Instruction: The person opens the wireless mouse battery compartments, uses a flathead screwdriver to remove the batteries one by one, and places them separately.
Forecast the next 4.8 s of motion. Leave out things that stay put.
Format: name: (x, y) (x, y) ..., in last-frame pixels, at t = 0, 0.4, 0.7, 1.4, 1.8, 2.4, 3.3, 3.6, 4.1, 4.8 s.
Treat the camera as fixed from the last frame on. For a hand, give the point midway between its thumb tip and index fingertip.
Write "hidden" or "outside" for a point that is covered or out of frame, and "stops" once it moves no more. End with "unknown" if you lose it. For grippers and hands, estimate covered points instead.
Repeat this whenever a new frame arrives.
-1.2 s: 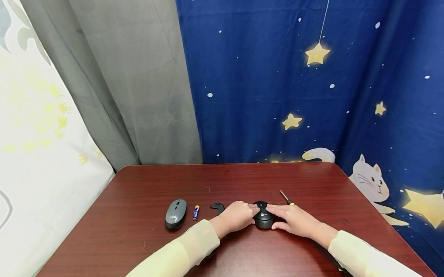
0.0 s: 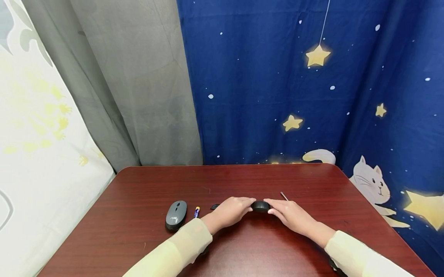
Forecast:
black wireless mouse: (261, 207) (259, 208) (258, 209) (255, 208) (254, 208) (250, 215) (246, 221) stops
black curved battery cover: hidden hidden hidden (256, 195) (255, 194) (251, 200) (248, 205) stops
left hand: (251, 206) (250, 206) (250, 203) (246, 200) (244, 200) (240, 207) (239, 217) stops
right hand: (263, 207) (260, 206) (261, 202) (257, 198) (257, 197) (252, 204) (246, 211) stops

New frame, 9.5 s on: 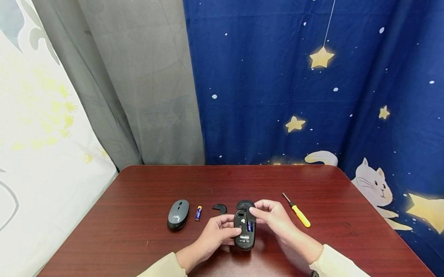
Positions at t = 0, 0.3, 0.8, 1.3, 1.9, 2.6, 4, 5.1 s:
black curved battery cover: (247, 205) (249, 206) (251, 200) (256, 194) (259, 193) (255, 200) (249, 206) (248, 207)
left hand: (238, 225) (238, 225) (238, 225) (237, 227) (235, 229) (233, 230) stops
right hand: (246, 211) (247, 209) (250, 205) (256, 199) (257, 198) (254, 205) (249, 210) (248, 211)

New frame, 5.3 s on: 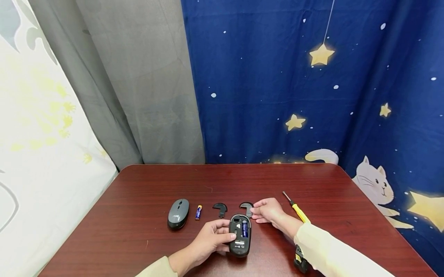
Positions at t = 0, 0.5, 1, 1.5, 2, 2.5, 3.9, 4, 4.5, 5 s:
right hand: (248, 210) (248, 210) (250, 207) (255, 202) (270, 196) (289, 199) (296, 214) stops

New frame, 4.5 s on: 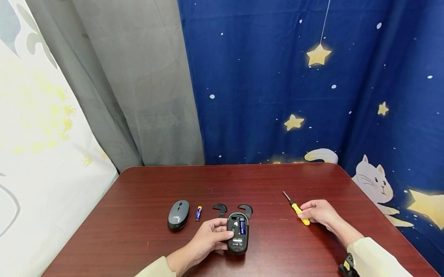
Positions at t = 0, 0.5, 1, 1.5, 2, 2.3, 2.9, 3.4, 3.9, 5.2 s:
yellow-handled screwdriver: (296, 209) (297, 208) (294, 203) (286, 197) (279, 200) (278, 197) (276, 197) (272, 196) (263, 193) (252, 192)
right hand: (297, 214) (298, 213) (295, 208) (288, 199) (283, 196) (283, 191) (280, 186) (275, 184) (267, 179) (252, 176)

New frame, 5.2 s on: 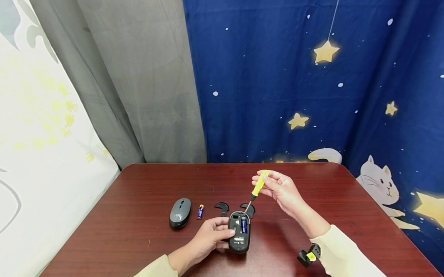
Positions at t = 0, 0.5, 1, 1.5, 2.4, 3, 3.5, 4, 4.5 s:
black wireless mouse: (239, 232) (240, 233) (239, 233) (241, 238) (243, 240) (240, 235) (240, 240) stops
yellow-handled screwdriver: (255, 192) (254, 195) (251, 199) (252, 199) (254, 200) (255, 194) (252, 198) (252, 200) (250, 202)
right hand: (256, 176) (251, 180) (247, 186) (248, 184) (250, 186) (253, 178) (248, 183) (247, 185) (246, 188)

